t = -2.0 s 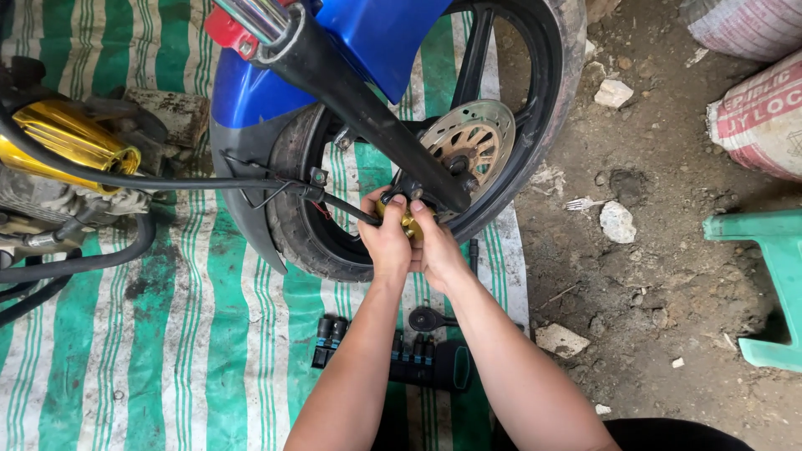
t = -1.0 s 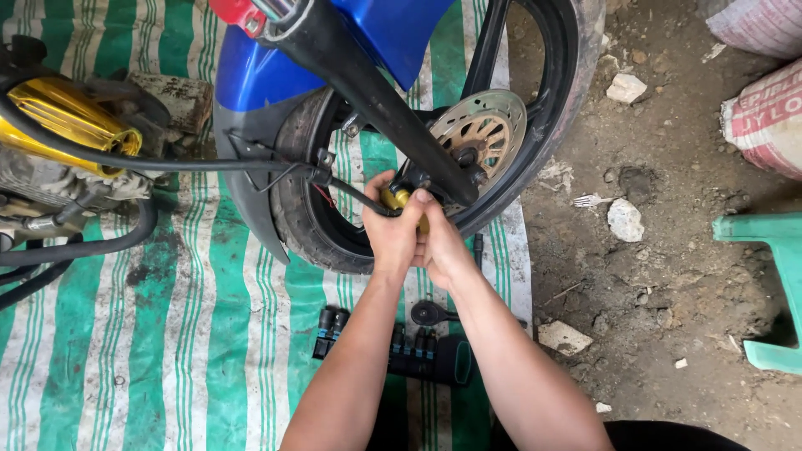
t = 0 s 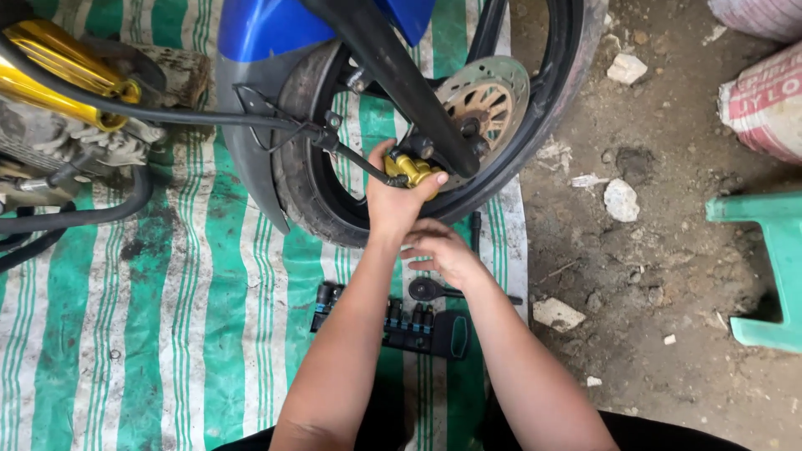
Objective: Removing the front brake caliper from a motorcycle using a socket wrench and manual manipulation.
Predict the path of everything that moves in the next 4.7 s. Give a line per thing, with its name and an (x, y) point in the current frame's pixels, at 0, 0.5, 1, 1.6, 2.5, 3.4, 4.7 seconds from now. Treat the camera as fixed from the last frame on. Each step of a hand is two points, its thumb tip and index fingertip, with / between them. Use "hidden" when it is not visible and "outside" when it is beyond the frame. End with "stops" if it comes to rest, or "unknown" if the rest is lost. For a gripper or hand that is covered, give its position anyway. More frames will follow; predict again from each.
left hand: (445, 183)/(392, 145) (433, 177)/(390, 149) (429, 173)/(385, 149) (427, 155)/(396, 140) (404, 152)/(393, 147) (401, 161)/(394, 156) (405, 160)/(396, 155)
right hand: (413, 244)/(408, 230) (441, 265)/(435, 257) (436, 193)/(422, 199) (433, 179)/(407, 198) (425, 163)/(394, 202) (426, 164)/(400, 198) (430, 165)/(402, 199)

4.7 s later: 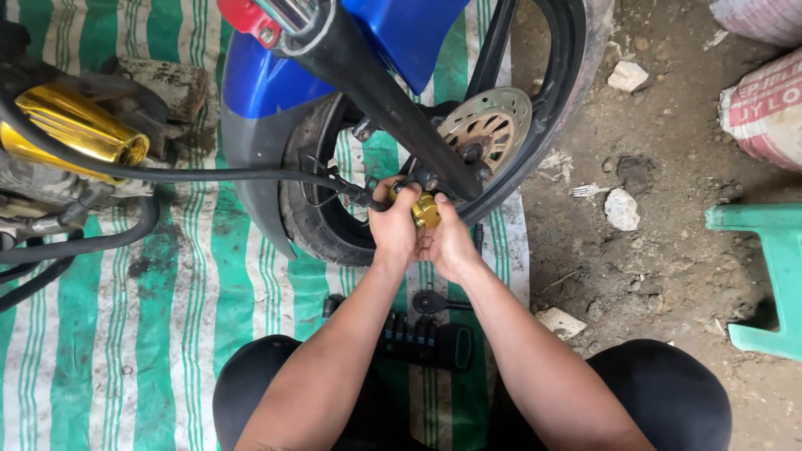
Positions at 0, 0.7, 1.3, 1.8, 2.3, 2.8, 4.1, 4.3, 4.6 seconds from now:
left hand: (416, 188)/(406, 182) (414, 192)/(405, 184) (416, 188)/(386, 176) (450, 231)/(408, 182) (443, 232)/(409, 192) (444, 234)/(408, 196) (438, 231)/(413, 183) (440, 227)/(410, 183) (443, 226)/(409, 182)
right hand: (440, 190)/(411, 223) (434, 193)/(416, 218) (421, 238)/(413, 232) (428, 189)/(418, 220) (432, 186)/(410, 211) (439, 189)/(412, 204) (439, 191)/(418, 206) (431, 201)/(420, 218) (426, 197)/(416, 215)

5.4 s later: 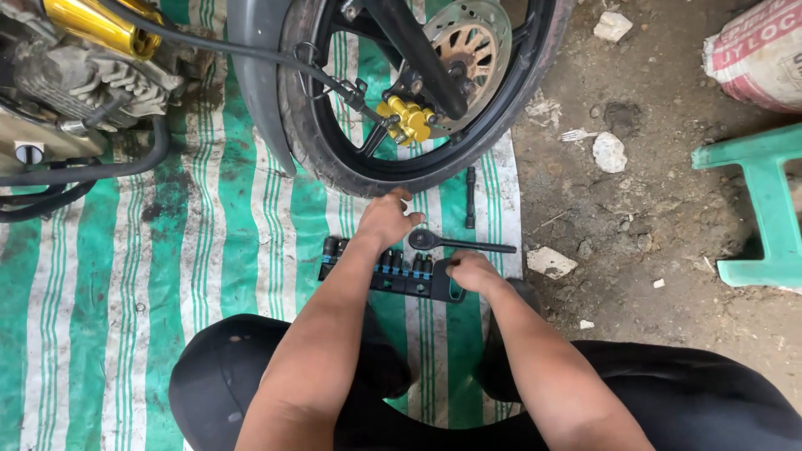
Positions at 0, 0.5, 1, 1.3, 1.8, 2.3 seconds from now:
left hand: (420, 216)/(409, 201) (422, 206)/(413, 202) (407, 171)/(426, 168) (535, 204)/(550, 156) (454, 163)/(479, 172) (451, 158)/(451, 134)
right hand: (444, 266)/(451, 260) (443, 253)/(451, 246) (471, 180)/(451, 184) (521, 163)/(496, 163) (502, 159)/(491, 151) (466, 172)/(459, 148)

